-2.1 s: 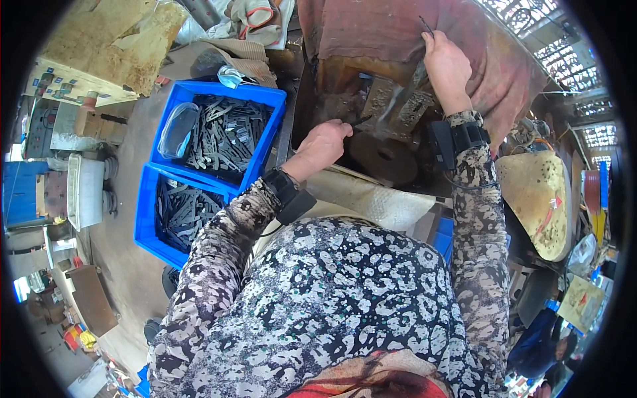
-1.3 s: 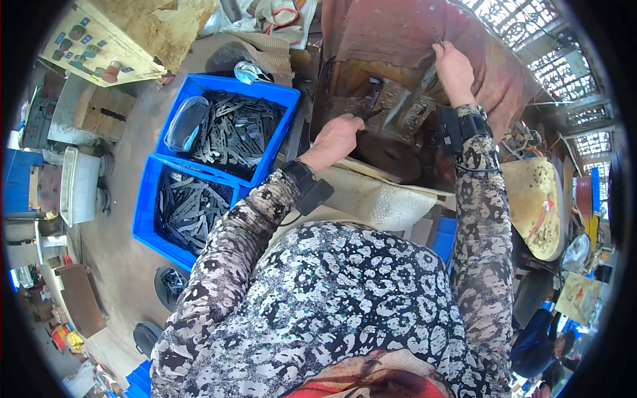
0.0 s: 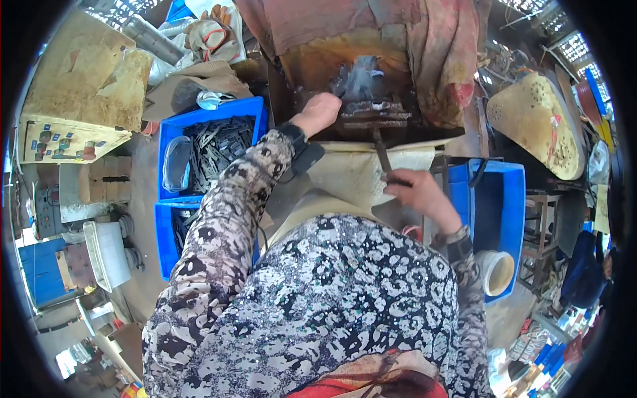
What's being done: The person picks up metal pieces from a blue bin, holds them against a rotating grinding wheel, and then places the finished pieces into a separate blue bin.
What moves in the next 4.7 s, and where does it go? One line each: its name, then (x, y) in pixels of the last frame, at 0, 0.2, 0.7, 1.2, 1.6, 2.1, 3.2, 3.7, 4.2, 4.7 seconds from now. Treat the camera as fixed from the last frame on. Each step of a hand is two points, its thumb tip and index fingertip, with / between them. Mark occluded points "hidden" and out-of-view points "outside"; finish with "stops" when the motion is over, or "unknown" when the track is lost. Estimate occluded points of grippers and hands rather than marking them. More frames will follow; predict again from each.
pivoting metal clamp with lever: (375, 117) (378, 127) (378, 127) (378, 127) (376, 122) (379, 124) (370, 94) (376, 79) (380, 83) (373, 87)
bunch of dark metal strips: (398, 182) (408, 128) (384, 111) (398, 104) (396, 184) (393, 188) (407, 91) (391, 12) outside (414, 111)
flat dark metal strip: (341, 94) (346, 93) (361, 93) (355, 97) (358, 106) (363, 106) (355, 76) hidden hidden hidden
left hand: (333, 109)/(335, 111) (332, 108)/(332, 110) (357, 108)/(351, 109) (337, 108)/(345, 88) (337, 106)/(350, 100) (335, 106)/(352, 100) (314, 117)/(321, 102) (325, 117)/(329, 110) (331, 123)/(335, 115) (236, 159)/(235, 150)
right hand: (390, 190)/(388, 180) (399, 143)/(393, 147) (382, 96)/(381, 92) (394, 113)/(387, 110) (385, 193)/(385, 176) (383, 198)/(382, 181) (392, 98)/(397, 88) (379, 17)/(390, 15) (389, 6)/(398, 2) (409, 114)/(413, 107)

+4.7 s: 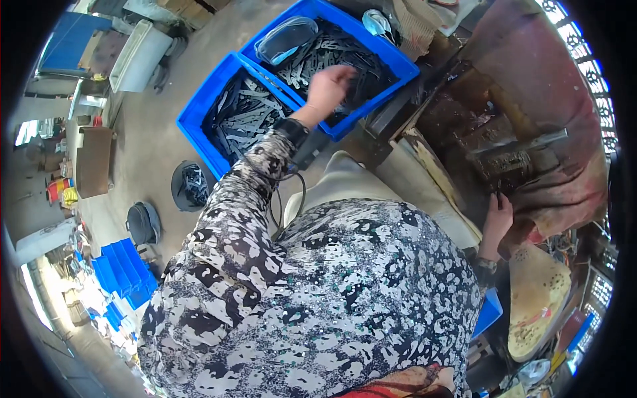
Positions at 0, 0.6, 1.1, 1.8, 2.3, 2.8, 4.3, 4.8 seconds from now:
bunch of dark metal strips: (499, 197) (494, 197) (469, 197) (492, 190) (497, 185) (499, 186) (497, 187) (494, 190)
flat dark metal strip: hidden hidden hidden (262, 93) (468, 96) (466, 130) (462, 137) (460, 142)
left hand: (345, 81)/(353, 74) (256, 101)/(259, 94) (254, 116)/(255, 111) (254, 72)/(260, 75) (460, 102)/(466, 91) (444, 129)/(460, 127) (443, 139)/(455, 145) (437, 142)/(448, 146)
right hand: (495, 195)/(500, 193) (491, 195)/(497, 193) (464, 195)/(471, 193) (491, 195)/(492, 194) (488, 191)/(489, 187) (490, 191)/(491, 188) (488, 195)/(490, 193) (486, 195)/(486, 195)

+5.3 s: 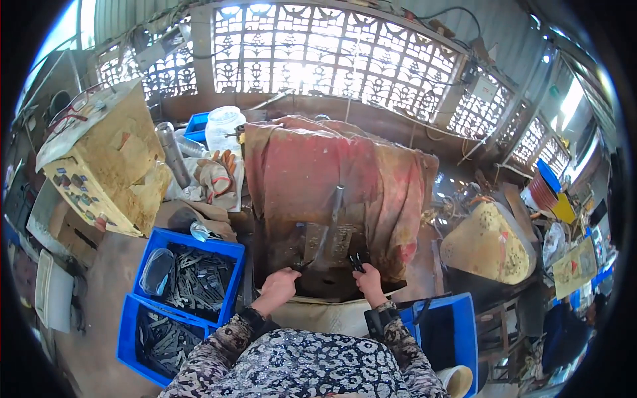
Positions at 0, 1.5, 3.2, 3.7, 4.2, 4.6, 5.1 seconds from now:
bunch of dark metal strips: (357, 264) (339, 185) stops
right hand: (354, 271)/(357, 272) (336, 191)/(341, 186) stops

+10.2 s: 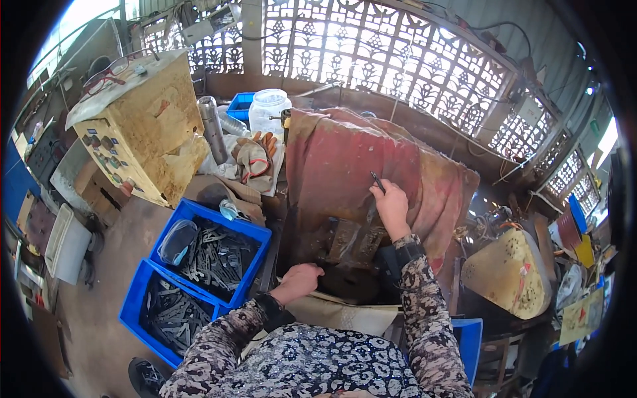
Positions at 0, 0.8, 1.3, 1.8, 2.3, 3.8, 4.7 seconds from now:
pivoting metal clamp with lever: (356, 243) (351, 252) (359, 272) (353, 285) stops
bunch of dark metal strips: (378, 183) (383, 236) (357, 321) (345, 341) (384, 294) (379, 289) (362, 330)
flat dark metal strip: hidden (325, 241) (336, 240) hidden hidden (361, 251) (346, 259)
left hand: (314, 280)/(322, 275) (310, 257)/(322, 252) (320, 256)/(326, 252) (319, 267)/(318, 268) (324, 260)/(324, 262) (354, 263)/(355, 263) (327, 257)/(341, 255)
right hand: (373, 189)/(378, 186) (375, 239)/(380, 235) (354, 325)/(356, 315) (344, 347)/(344, 338) (381, 298)/(376, 289) (380, 281)/(375, 275) (349, 339)/(350, 327)

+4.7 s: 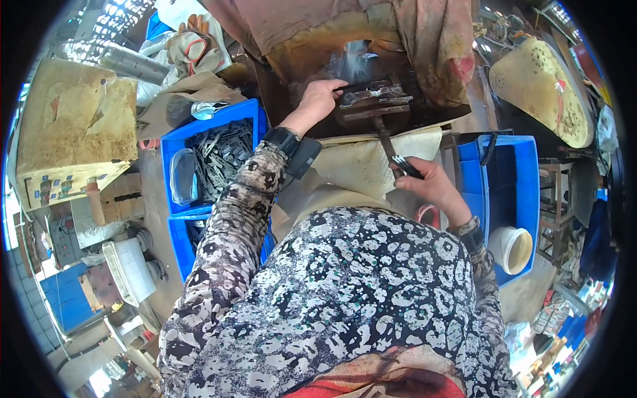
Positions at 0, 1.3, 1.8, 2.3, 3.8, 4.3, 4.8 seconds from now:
pivoting metal clamp with lever: (374, 107) (368, 99) (374, 99) (352, 78) (372, 70) stops
bunch of dark metal strips: (407, 167) (376, 111) (357, 16) outside (404, 90) (427, 99) (428, 111)
left hand: (329, 94)/(344, 84) (305, 126)/(312, 117) (322, 130)/(325, 115) (314, 126)/(317, 114) (320, 130)/(324, 120) (319, 132)/(322, 121) (406, 110)/(409, 104)
right hand: (395, 184)/(391, 167) (371, 132)/(380, 106) (352, 35)/(363, 26) (336, 15)/(346, 6) (374, 109)/(372, 110) (423, 109)/(419, 107) (423, 122)/(418, 119)

